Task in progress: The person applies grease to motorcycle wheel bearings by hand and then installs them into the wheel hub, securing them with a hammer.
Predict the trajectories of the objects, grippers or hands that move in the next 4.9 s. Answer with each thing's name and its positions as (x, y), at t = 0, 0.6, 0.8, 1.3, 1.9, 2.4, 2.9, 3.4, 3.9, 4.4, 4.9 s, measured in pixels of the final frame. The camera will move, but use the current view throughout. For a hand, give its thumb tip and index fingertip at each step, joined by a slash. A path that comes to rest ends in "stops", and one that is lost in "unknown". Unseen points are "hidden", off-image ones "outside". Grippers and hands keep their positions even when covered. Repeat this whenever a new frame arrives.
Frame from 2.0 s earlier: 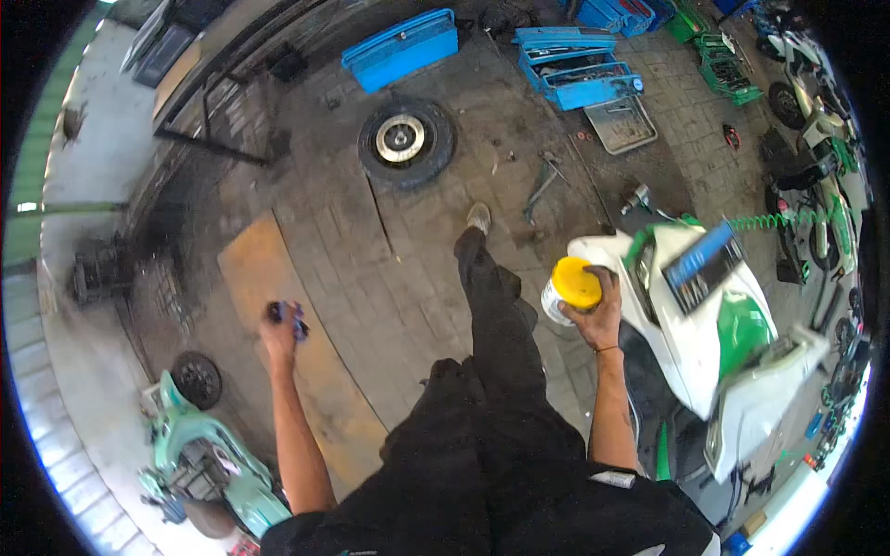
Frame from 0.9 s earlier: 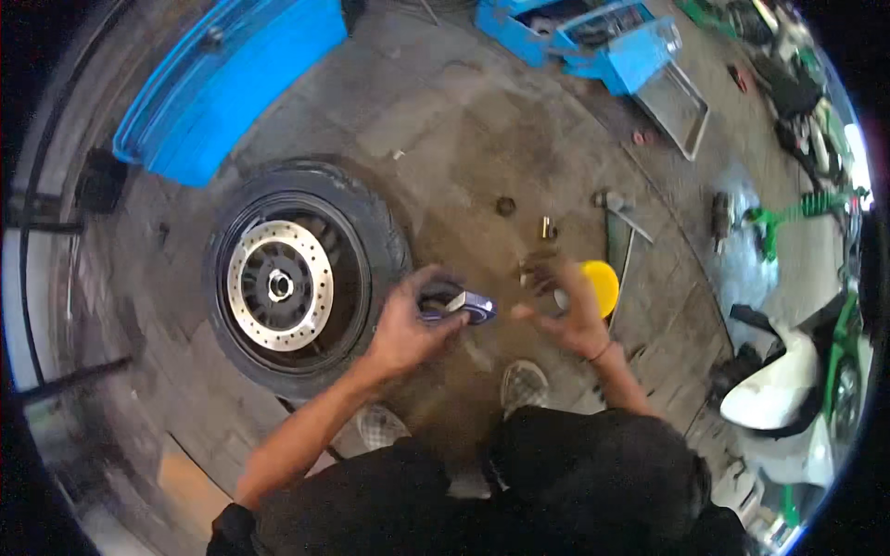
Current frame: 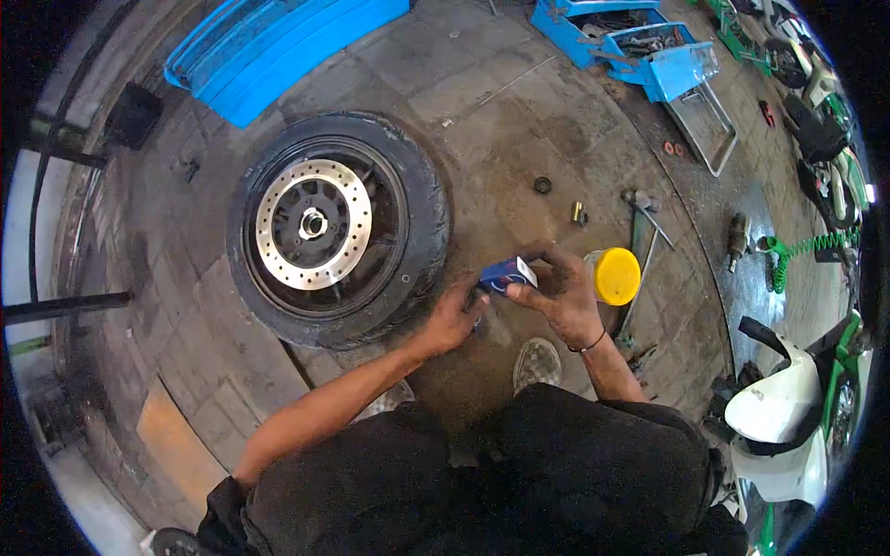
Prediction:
small blue bearing box: (506, 277) (490, 271) (494, 280) (502, 278) (480, 266) (469, 272) (471, 279) (467, 276) (469, 258) stops
clear plastic bearing wrapper: hidden hidden hidden hidden hidden hidden (485, 279) (496, 284) (517, 284) (488, 285) (467, 258)
torn cardboard box flap: hidden hidden hidden hidden hidden (471, 303) (551, 260) stops
left hand: (484, 301)/(481, 274) (486, 283)/(481, 257) (487, 291)/(487, 272) (492, 289)/(492, 275) (488, 278)/(480, 260) (465, 282)/(467, 256) (468, 278)/(469, 259) (458, 277)/(450, 252) (525, 295)/(516, 279) (501, 282)/(497, 283) (468, 249)/(473, 256)
right hand: (506, 294)/(515, 259) (502, 293)/(514, 267) (501, 301)/(527, 275) (525, 287)/(546, 268) (507, 289)/(520, 276) (495, 284)/(510, 255) (500, 269)/(495, 251) (492, 297)/(491, 283) (528, 297)/(533, 285) (506, 292)/(509, 283) (476, 297)/(481, 274)

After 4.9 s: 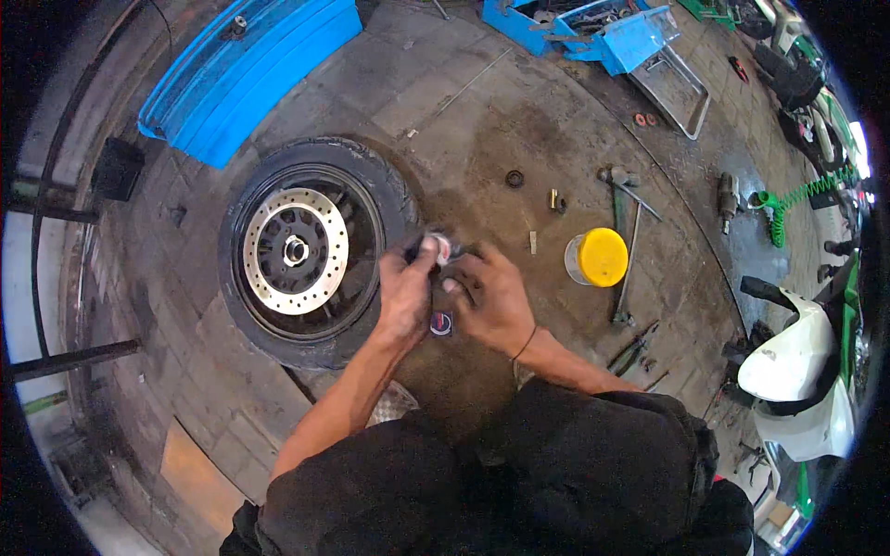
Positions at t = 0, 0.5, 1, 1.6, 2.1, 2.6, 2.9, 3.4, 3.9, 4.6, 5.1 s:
small blue bearing box: (443, 249) (443, 249) (436, 260) (525, 146) (634, 98) (676, 83) stops
clear plastic bearing wrapper: (439, 249) (443, 269) (362, 270) (509, 135) (668, 94) (666, 88) (666, 88) (666, 88) hidden hidden hidden
steel ball bearing: (435, 250) (461, 269) hidden hidden hidden hidden hidden hidden (539, 110) (480, 114) (418, 61)
orange bearing seal ring: hidden hidden hidden hidden hidden hidden hidden hidden (540, 110) (481, 82) (418, 61)
worn orange-sealed bearing: (651, 120) (651, 120) (651, 120) (651, 120) (651, 120) (654, 121) (646, 113) (680, 89) (674, 31) hidden hidden
worn orange-sealed bearing: (640, 120) (640, 120) (640, 120) (640, 120) (640, 120) (640, 120) (638, 117) (677, 93) (661, 22) hidden hidden
left hand: (438, 239)/(444, 246) (426, 257)/(416, 249) (346, 269)/(338, 260) (466, 135)/(480, 146) (403, 163)/(377, 143) (426, 167)/(404, 161) (409, 166)/(377, 158) (421, 155)/(384, 150) (540, 86)/(545, 102) (480, 105)/(480, 106) (404, 39)/(414, 58)
right hand: (454, 286)/(454, 262) (464, 264)/(461, 255) (435, 275)/(436, 236) (504, 155)/(517, 127) (672, 98)/(683, 88) (651, 139)/(647, 124) (635, 136)/(631, 120) (671, 95)/(675, 85) (592, 36)/(589, 14) (587, 47)/(595, 34) outside

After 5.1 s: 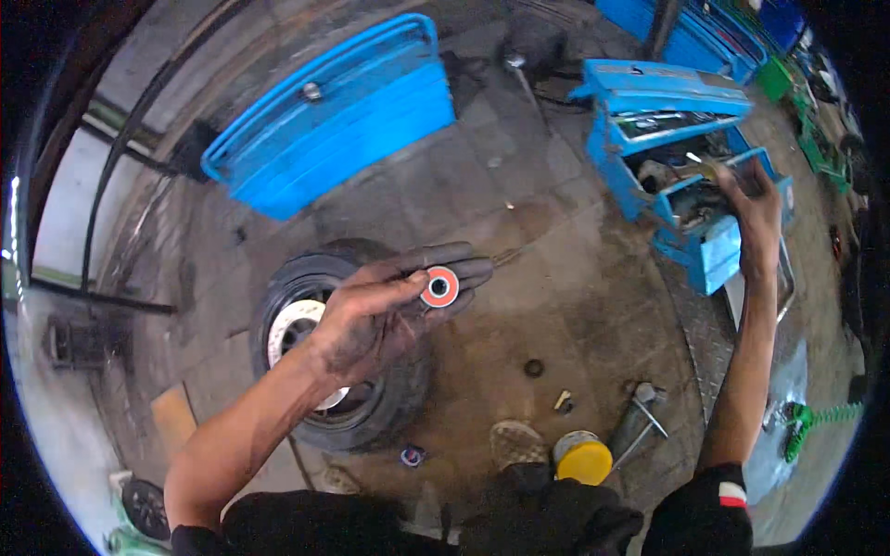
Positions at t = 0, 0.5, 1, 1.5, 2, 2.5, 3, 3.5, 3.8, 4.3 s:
steel ball bearing: (439, 286) (261, 440) (242, 521) (268, 476) (281, 466) (283, 452) (291, 450) (332, 435) (375, 430) (339, 407)
orange bearing seal ring: (439, 286) (310, 406) (313, 482) (323, 436) (315, 421) (314, 409) (334, 406) (369, 406) (381, 409) (395, 412)
stubby yellow-black screwdriver: (720, 174) (304, 476) outside (322, 511) (344, 499) (346, 488) (344, 470) (406, 460) (427, 416) (473, 404)
left hand: (421, 270)/(448, 262) (239, 462)/(282, 403) (225, 541)/(267, 501) (272, 509)/(287, 455) (286, 493)/(279, 431) (298, 475)/(280, 426) (313, 476)/(290, 422) (355, 445)/(322, 406) (386, 445)/(367, 402) (338, 409)/(337, 388)
right hand: (714, 171)/(720, 160) (313, 479)/(271, 451) outside (342, 508)/(278, 498) (342, 482)/(295, 498) (343, 473)/(298, 484) (346, 466)/(310, 463) (368, 468)/(390, 440) (394, 429)/(420, 414) (446, 409)/(474, 394)

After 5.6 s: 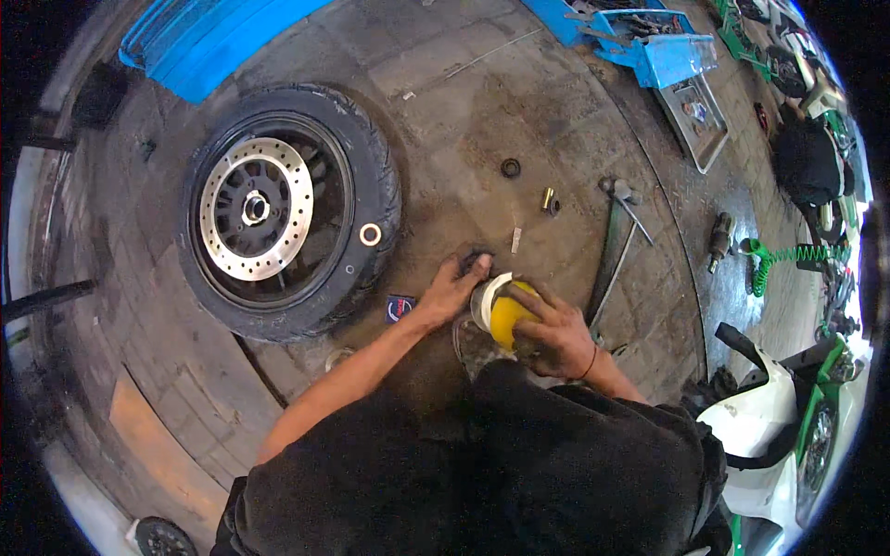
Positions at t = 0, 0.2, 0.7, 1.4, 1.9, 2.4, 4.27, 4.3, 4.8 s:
white grease tub: (491, 304) (491, 257) stops
yellow tub lid: (513, 314) (583, 252) (572, 207) stops
steel ball bearing: (476, 263) (447, 261) (466, 291) (430, 288) (421, 281) (414, 269) (443, 258) (443, 258) (429, 251)
stubby yellow-black screwdriver: (587, 253) (603, 260) (570, 309) (556, 256) (527, 241) (522, 242) (523, 265) stops
left hand: (489, 257)/(489, 254) (461, 255)/(460, 253) (484, 291)/(474, 283) (432, 269)/(428, 267) (431, 272)/(425, 268) (412, 263)/(416, 255) (410, 246)/(445, 250) (410, 245)/(445, 249) (403, 253)/(422, 235)
right hand: (522, 349)/(513, 325) (569, 286)/(583, 247) (552, 304)/(556, 299) (544, 267)/(563, 242) (520, 252)/(537, 230) (514, 250)/(532, 231) (526, 299)/(554, 264) (526, 299)/(555, 264) (535, 294)/(557, 269)

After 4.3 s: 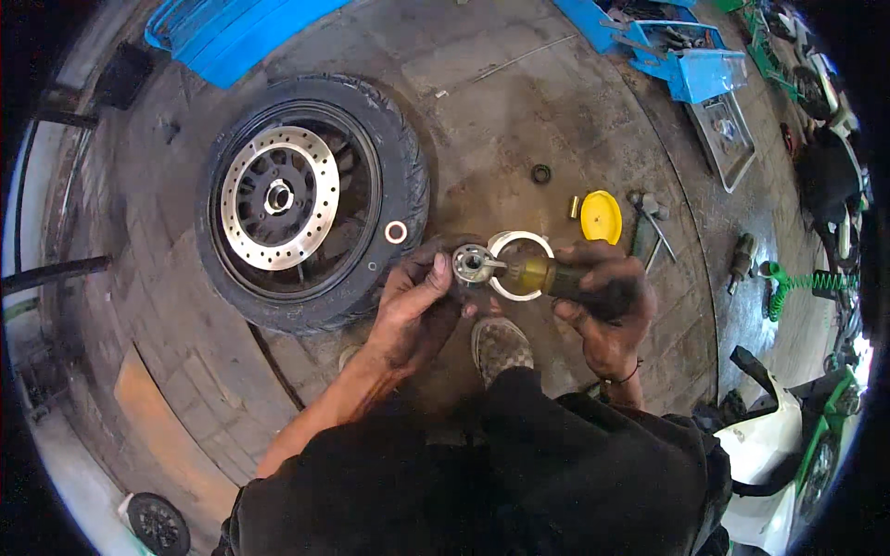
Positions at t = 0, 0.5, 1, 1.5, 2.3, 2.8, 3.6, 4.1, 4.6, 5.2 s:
steel ball bearing: (471, 263) (458, 254) (447, 248) (447, 250) (473, 264) (483, 274) (480, 273) (486, 278) (463, 266) (466, 271)
stubby yellow-black screwdriver: (552, 277) (556, 278) (562, 259) (552, 260) (554, 270) (557, 281) (576, 281) (563, 277) (536, 284) (549, 283)
left hand: (439, 248)/(473, 254) (431, 254)/(452, 237) (443, 265)/(432, 227) (449, 270)/(431, 231) (492, 292)/(463, 240) (501, 308)/(473, 253) (491, 307)/(472, 254) (498, 312)/(469, 248) (498, 300)/(448, 248) (500, 306)/(451, 254)
right hand: (553, 311)/(585, 278) (562, 306)/(586, 282) (553, 269)/(568, 250) (551, 263)/(562, 248) (572, 273)/(570, 246) (565, 307)/(582, 260) (587, 312)/(608, 299) (573, 309)/(593, 270) (546, 318)/(571, 277) (577, 283)/(574, 265)

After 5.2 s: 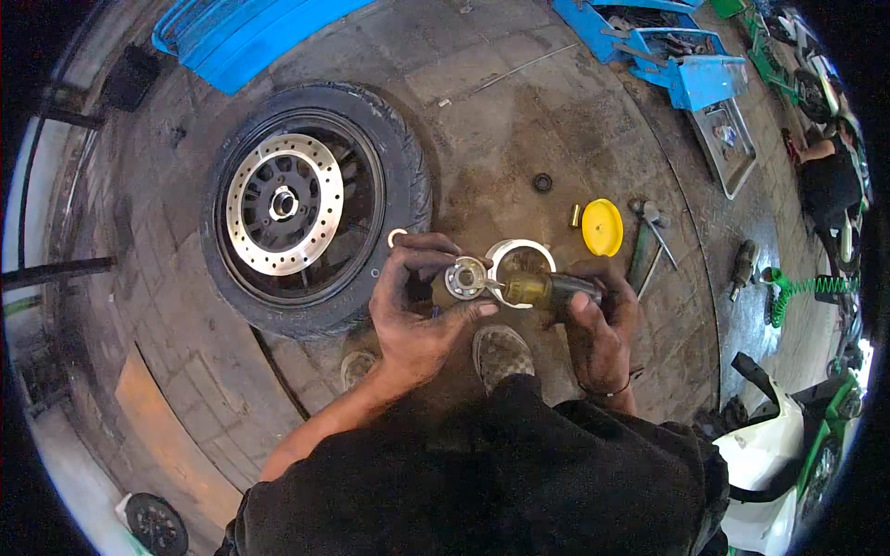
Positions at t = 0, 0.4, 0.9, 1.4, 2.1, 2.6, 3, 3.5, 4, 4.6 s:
steel ball bearing: (466, 278) (457, 279) (446, 256) (448, 253) (474, 265) (477, 268) (472, 265) (468, 264) (461, 265) (453, 262)
stubby yellow-black screwdriver: (548, 291) (540, 289) (573, 273) (546, 269) (559, 279) (533, 288) (531, 289) (553, 289) (545, 290) (537, 283)
left hand: (500, 313)/(451, 261) (491, 310)/(444, 269) (449, 278)/(429, 243) (448, 273)/(430, 232) (483, 294)/(458, 243) (489, 301)/(457, 258) (488, 301)/(453, 257) (487, 296)/(451, 258) (491, 297)/(449, 262) (486, 286)/(436, 265)
right hand: (575, 290)/(572, 272) (570, 278)/(565, 268) (566, 280)/(578, 263) (538, 272)/(551, 254) (571, 304)/(583, 260) (540, 316)/(564, 296) (541, 319)/(560, 297) (574, 310)/(576, 275) (573, 287)/(569, 270) (546, 308)/(570, 267)

